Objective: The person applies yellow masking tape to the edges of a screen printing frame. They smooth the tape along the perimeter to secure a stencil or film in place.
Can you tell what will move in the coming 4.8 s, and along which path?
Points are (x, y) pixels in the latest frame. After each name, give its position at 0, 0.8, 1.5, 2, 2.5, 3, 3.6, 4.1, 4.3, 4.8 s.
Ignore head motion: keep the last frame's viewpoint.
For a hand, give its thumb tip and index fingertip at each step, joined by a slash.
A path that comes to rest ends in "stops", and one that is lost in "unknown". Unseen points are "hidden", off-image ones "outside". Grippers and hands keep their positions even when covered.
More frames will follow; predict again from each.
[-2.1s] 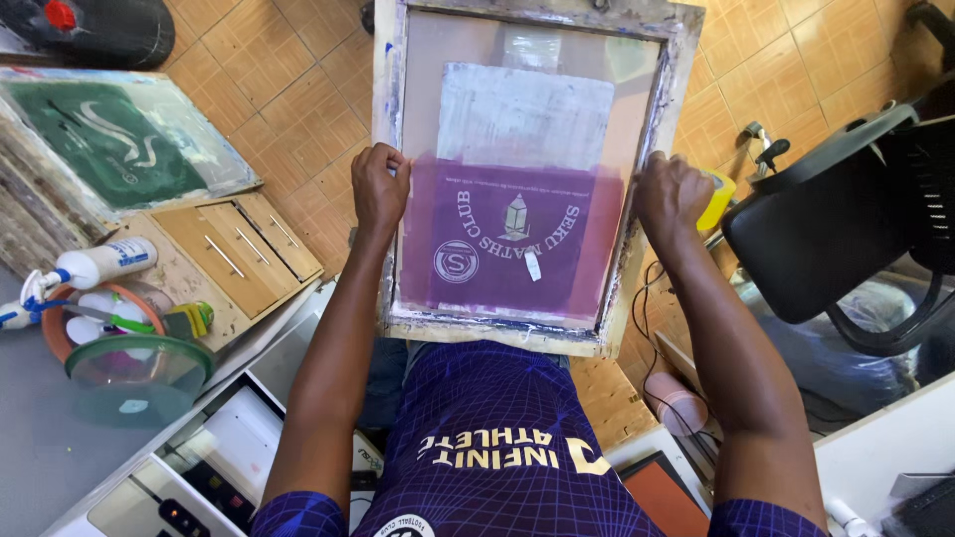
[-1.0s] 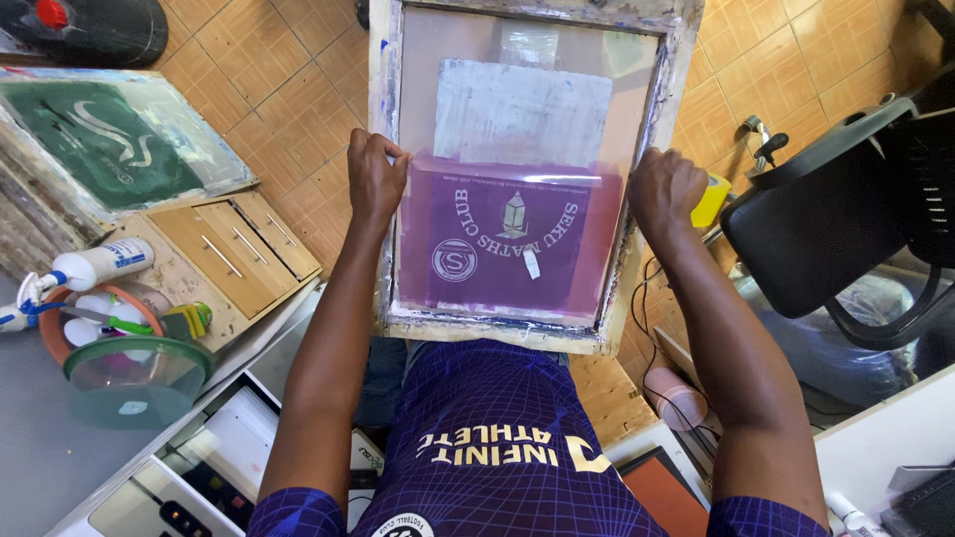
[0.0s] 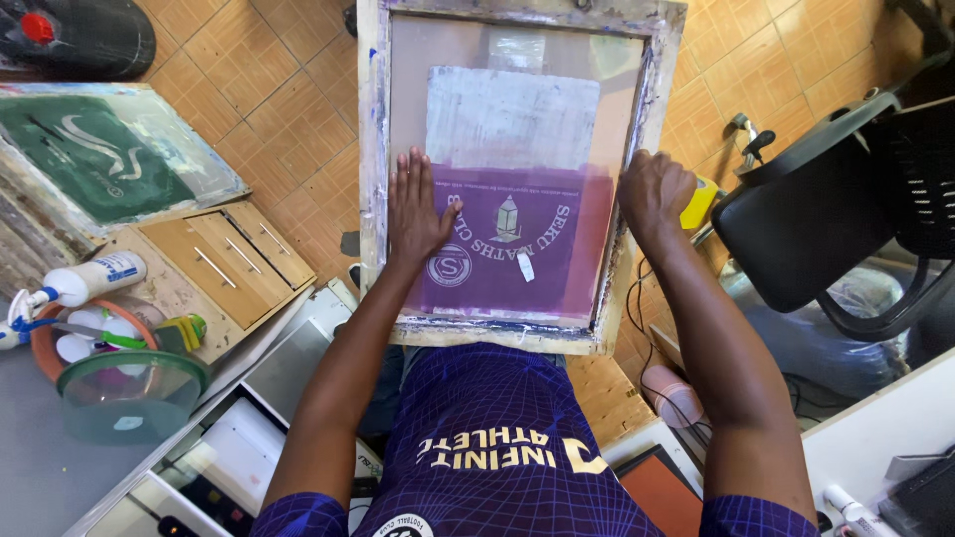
yellow tape roll: (697, 201) (705, 205) (691, 199) (649, 186) (650, 181) (662, 183) (673, 190) (666, 190) stops
small blade with white wrapping: (525, 267) (525, 267) (525, 267) (525, 267) (525, 267) (525, 267) (525, 266) (589, 199) (602, 184) (597, 192)
left hand: (462, 198)/(427, 158) (548, 215)/(508, 161) (608, 237)/(602, 174) (597, 226)/(603, 180) (599, 214)/(619, 177) (596, 188)/(610, 168) (671, 215)/(667, 182) (680, 197)/(657, 177) (675, 194)/(663, 185) (675, 187)/(667, 184)
right hand: (627, 173)/(641, 173) (632, 174)/(644, 174) (632, 169)/(633, 174) (641, 157)/(656, 147) (640, 159)/(647, 158) (655, 208)/(661, 204) (515, 277)/(532, 274) (584, 199)/(577, 200) (587, 183)/(579, 185) (588, 199)/(583, 199)

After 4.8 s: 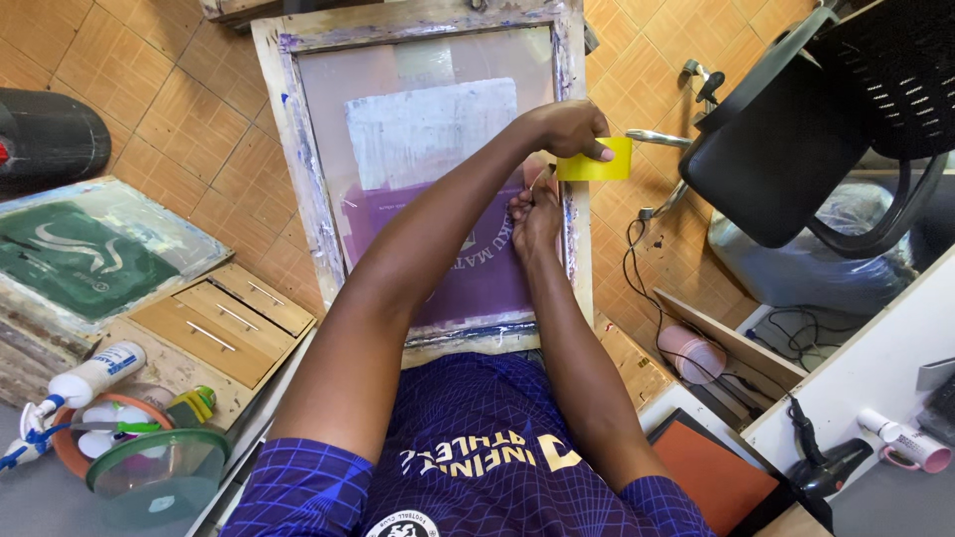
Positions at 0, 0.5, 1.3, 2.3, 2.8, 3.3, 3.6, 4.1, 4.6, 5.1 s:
yellow tape roll: (595, 160) (595, 159) (641, 132) (474, 105) (296, 160) (240, 196) (253, 196) (291, 173) (313, 160) (299, 183)
small blade with white wrapping: (542, 176) (537, 172) (535, 185) (479, 242) stops
left hand: (611, 155)/(604, 152) (613, 158)/(594, 157) (655, 125)/(646, 133) (452, 103)/(468, 93) (275, 168)/(284, 142) (222, 205)/(231, 183) (239, 205)/(249, 181) (276, 167)/(290, 149) (299, 155)/(311, 138) (284, 177)/(297, 159)
right hand: (538, 184)/(532, 185) (530, 179)/(524, 190) (534, 188)/(523, 194) (493, 160)/(543, 135) (344, 228)/(379, 168) (360, 230)/(341, 209) (366, 232)/(343, 215) (335, 222)/(328, 184) (364, 253)/(343, 237) (353, 242)/(342, 212)

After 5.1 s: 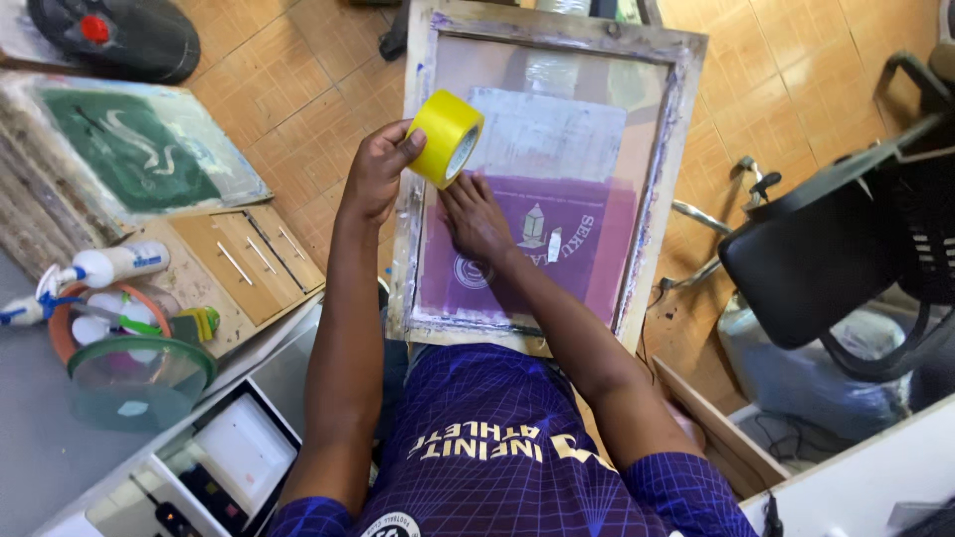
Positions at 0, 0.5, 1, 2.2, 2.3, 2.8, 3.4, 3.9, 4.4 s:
yellow tape roll: (443, 139) (439, 137) (442, 139) (459, 175) (470, 180) (552, 226) (587, 222) (549, 248) (676, 230)
left hand: (426, 130)/(435, 120) (423, 128)/(433, 118) (424, 130)/(434, 121) (430, 162)/(448, 156) (445, 168)/(460, 164) (566, 226)/(562, 219) (543, 189)/(562, 209) (516, 220)/(516, 216) (434, 153)/(430, 149)
right hand: (436, 214)/(435, 184) (439, 205)/(435, 169) (444, 209)/(436, 171) (613, 283)/(647, 260) (612, 281)/(650, 262) (555, 257)/(562, 194) (591, 255)/(612, 214) (546, 273)/(559, 234) (651, 216)/(649, 205)

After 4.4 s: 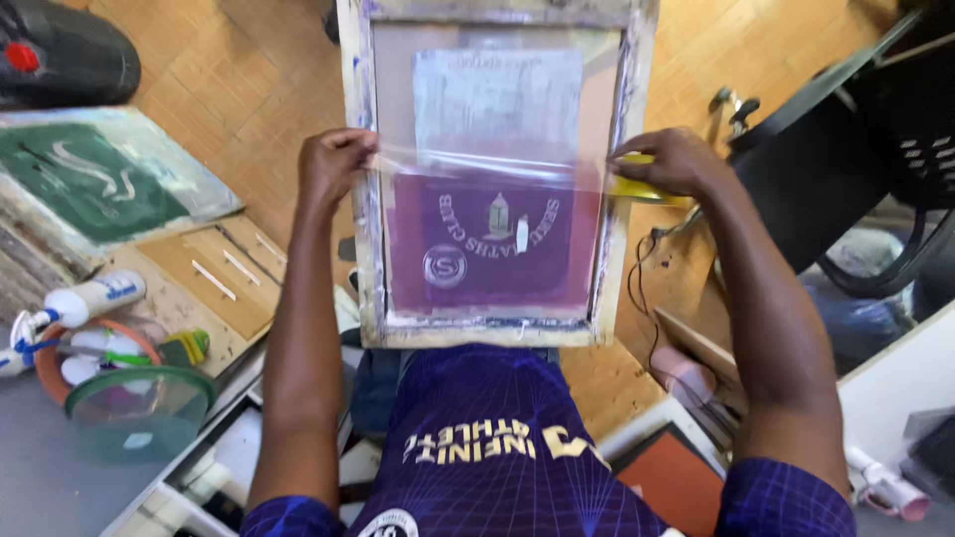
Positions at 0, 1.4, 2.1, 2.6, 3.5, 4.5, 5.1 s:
yellow tape roll: (642, 179) (718, 117) (606, 201) (546, 185) (658, 163) (677, 158) (672, 155)
left hand: (375, 139)/(371, 134) (375, 113)/(373, 109) (315, 186)/(305, 169) (249, 167)/(249, 166) (371, 146)/(369, 140) (388, 139)/(378, 118) (388, 137)/(379, 116)
right hand: (614, 168)/(611, 156) (627, 104)/(643, 118) (586, 186)/(580, 181) (531, 172)/(531, 168) (627, 144)/(642, 140) (638, 130)/(656, 129) (636, 128)/(654, 128)

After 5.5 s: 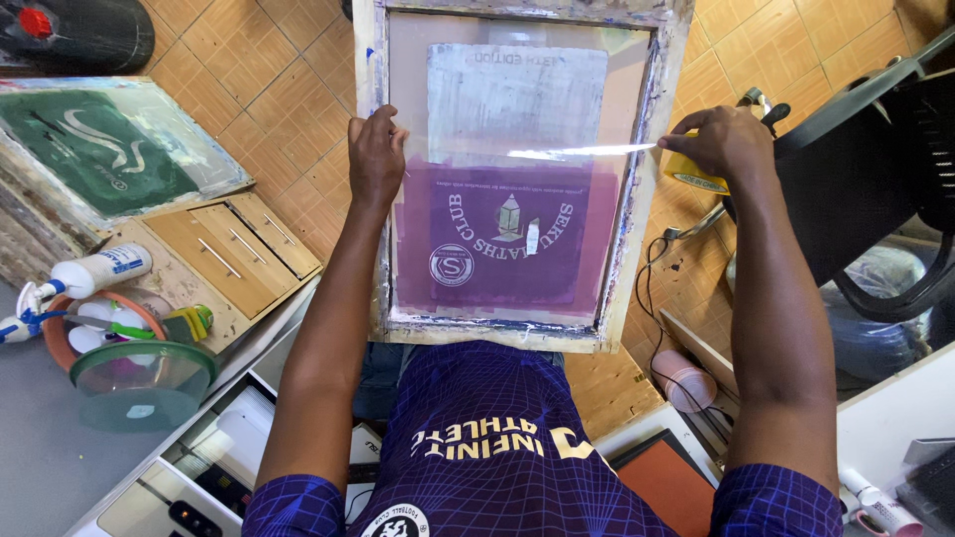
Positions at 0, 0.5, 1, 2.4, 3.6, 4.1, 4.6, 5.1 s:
yellow tape roll: (695, 170) (695, 169) (693, 165) (665, 165) (718, 166) (725, 168) stops
left hand: (405, 130)/(397, 112) (393, 136)/(394, 127) (429, 160)/(428, 139) (601, 202)/(581, 136) (620, 207)/(622, 143) (603, 180)/(598, 119) (460, 149)/(409, 116) (459, 148)/(398, 127)
right hand: (669, 138)/(676, 135) (668, 141)/(673, 140) (672, 137)/(677, 135) (649, 139)/(663, 139) (649, 135)/(647, 151) (644, 138)/(647, 137) stops

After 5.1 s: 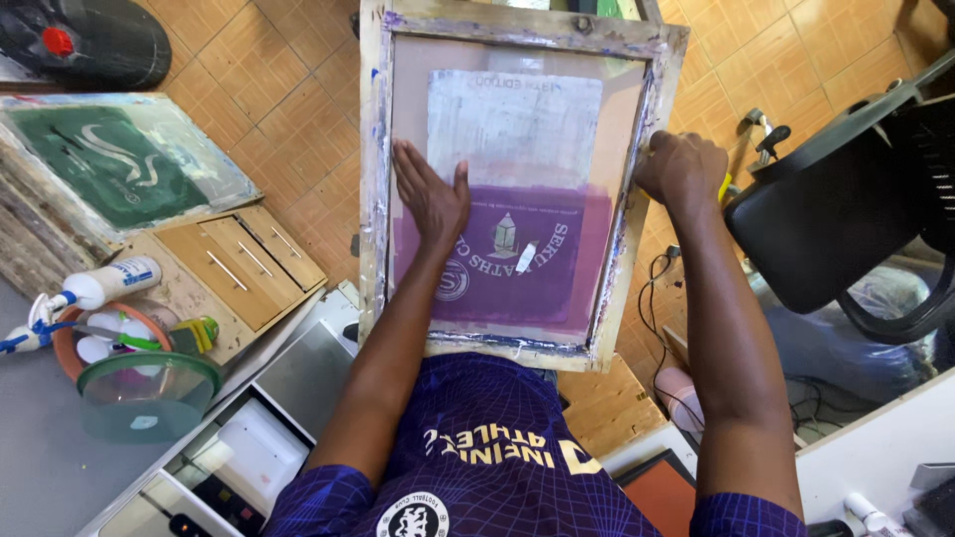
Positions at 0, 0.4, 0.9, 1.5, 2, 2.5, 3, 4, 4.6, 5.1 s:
yellow tape roll: (725, 186) (725, 185) (725, 181) (725, 184) (725, 184) (651, 181) (653, 183) (648, 182) (646, 180) hidden
small blade with white wrapping: (525, 258) (525, 258) (525, 258) (525, 258) (525, 258) (525, 258) (529, 247) (601, 158) (609, 151) (605, 142)
left hand: (464, 162)/(405, 142) (455, 199)/(411, 169) (395, 155)/(352, 127) (395, 131)/(355, 118) (462, 157)/(419, 121) (562, 205)/(528, 141) (536, 256)/(511, 234) (602, 157)/(598, 164) (610, 150)/(605, 155) (605, 143)/(600, 144)
right hand: (646, 157)/(649, 152) (645, 162)/(648, 155) (640, 153)/(648, 151) (639, 156)/(648, 151) (647, 159)/(652, 151) (649, 149)/(652, 141) (656, 135)/(659, 126) (656, 149)/(647, 147) stops

